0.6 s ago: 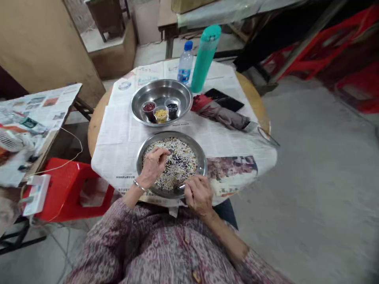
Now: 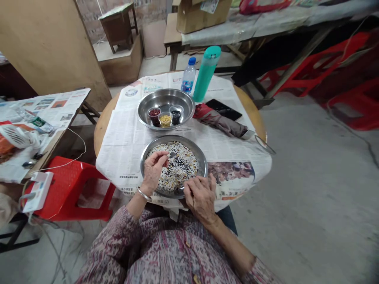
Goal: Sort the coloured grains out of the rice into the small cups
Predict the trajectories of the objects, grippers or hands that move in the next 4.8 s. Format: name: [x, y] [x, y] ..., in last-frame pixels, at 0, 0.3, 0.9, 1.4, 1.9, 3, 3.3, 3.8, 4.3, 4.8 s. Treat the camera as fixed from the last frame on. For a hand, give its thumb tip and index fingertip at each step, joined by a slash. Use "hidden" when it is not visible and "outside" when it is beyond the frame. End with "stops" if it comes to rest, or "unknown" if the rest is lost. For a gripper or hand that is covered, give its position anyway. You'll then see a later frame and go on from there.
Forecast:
left hand: [168, 157]/[169, 154] [165, 158]/[164, 156] [163, 157]/[163, 155] [157, 153]/[163, 152] [155, 154]/[159, 153] [153, 154]/[158, 153] [155, 154]/[160, 155] [157, 155]/[161, 153] [159, 156]/[162, 155] [160, 157]/[161, 155]
right hand: [186, 184]/[184, 187] [180, 169]/[178, 166] [173, 161]/[173, 162] [170, 153]/[168, 155] [170, 148]/[167, 148] [172, 154]/[170, 156] [163, 155]/[159, 155] [181, 161]/[178, 161] [176, 161]/[175, 162] [175, 162]/[173, 161]

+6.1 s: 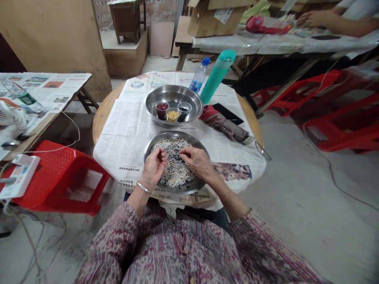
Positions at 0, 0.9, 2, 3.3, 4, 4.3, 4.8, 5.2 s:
right hand: [181, 154]/[178, 154] [174, 158]/[171, 156] [179, 154]/[177, 156] [173, 155]/[169, 155] [172, 154]/[170, 157] [174, 155]/[171, 157] stops

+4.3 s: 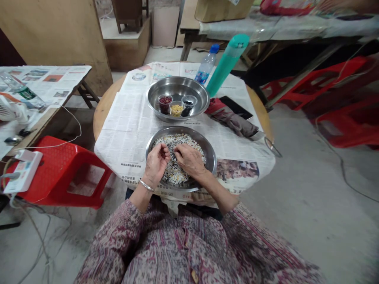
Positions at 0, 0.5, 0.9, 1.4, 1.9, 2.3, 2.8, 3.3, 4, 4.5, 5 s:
left hand: [163, 142]/[164, 146] [163, 144]/[165, 147] [163, 144]/[165, 147] [163, 144]/[166, 148] [164, 146]/[168, 147] [166, 146]/[170, 145] [167, 147]/[171, 146] [168, 147]/[173, 146] [164, 145]/[167, 144] [164, 146]/[171, 143] [165, 148]/[172, 146]
right hand: [176, 151]/[173, 153] [177, 153]/[174, 156] [176, 154]/[173, 156] [176, 154]/[173, 156] [176, 151]/[174, 154] [176, 152]/[173, 155] [177, 153]/[173, 157] [177, 154]/[174, 156] [182, 150]/[180, 152] [185, 150]/[183, 151] [186, 149]/[184, 151]

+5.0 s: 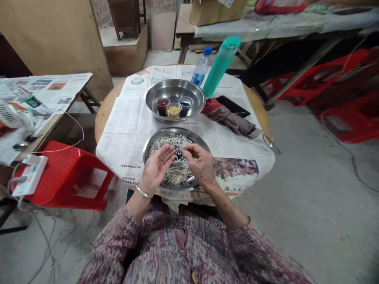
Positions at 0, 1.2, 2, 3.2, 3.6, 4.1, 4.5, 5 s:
small handful of picked grains: [165, 156] [168, 158] [169, 161] [169, 161] [169, 161] [169, 162] [168, 165] [170, 161]
left hand: [163, 148]/[169, 146] [167, 150]/[173, 148] [168, 152]/[174, 150] stops
right hand: [183, 149]/[181, 151] [176, 160]/[173, 160] [175, 163]/[172, 164] [176, 162]/[172, 163] [177, 162]/[172, 163] [175, 165]/[172, 166] [174, 169]/[170, 170] [178, 162]/[174, 164]

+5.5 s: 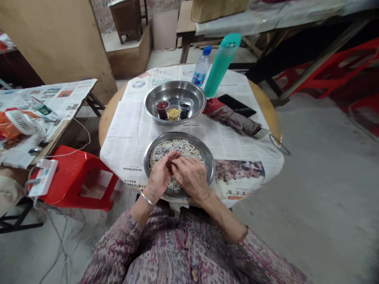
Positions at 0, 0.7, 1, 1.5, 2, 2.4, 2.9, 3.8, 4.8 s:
small handful of picked grains: [169, 164] [167, 164] [176, 162] [168, 169] [164, 170] [165, 160] hidden hidden hidden
left hand: [170, 154]/[177, 152] [160, 154]/[170, 150] [172, 152]/[180, 148] [173, 160]/[173, 154] [165, 161]/[168, 159] [158, 150]/[170, 148] [175, 151]/[182, 149] [177, 152]/[179, 146] [171, 158]/[177, 158]
right hand: [174, 164]/[172, 165] [180, 158]/[181, 160] [197, 158]/[200, 160] [197, 153]/[198, 154] [175, 106]/[173, 106] [208, 148]/[204, 146] [202, 175]/[199, 171] [194, 172]/[191, 168] [198, 173]/[191, 169]

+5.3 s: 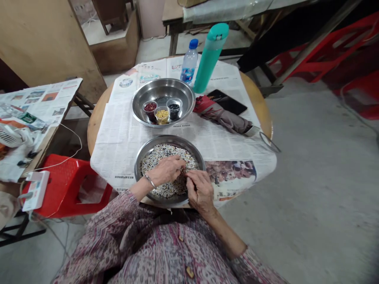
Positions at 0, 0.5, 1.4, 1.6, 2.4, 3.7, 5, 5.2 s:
left hand: [179, 169]/[184, 170] [165, 190]/[166, 191] [166, 158]/[171, 157] [175, 162]/[176, 164] [176, 162]/[175, 163] [177, 162]/[177, 164] [179, 164]/[179, 164] [179, 166]/[182, 168]

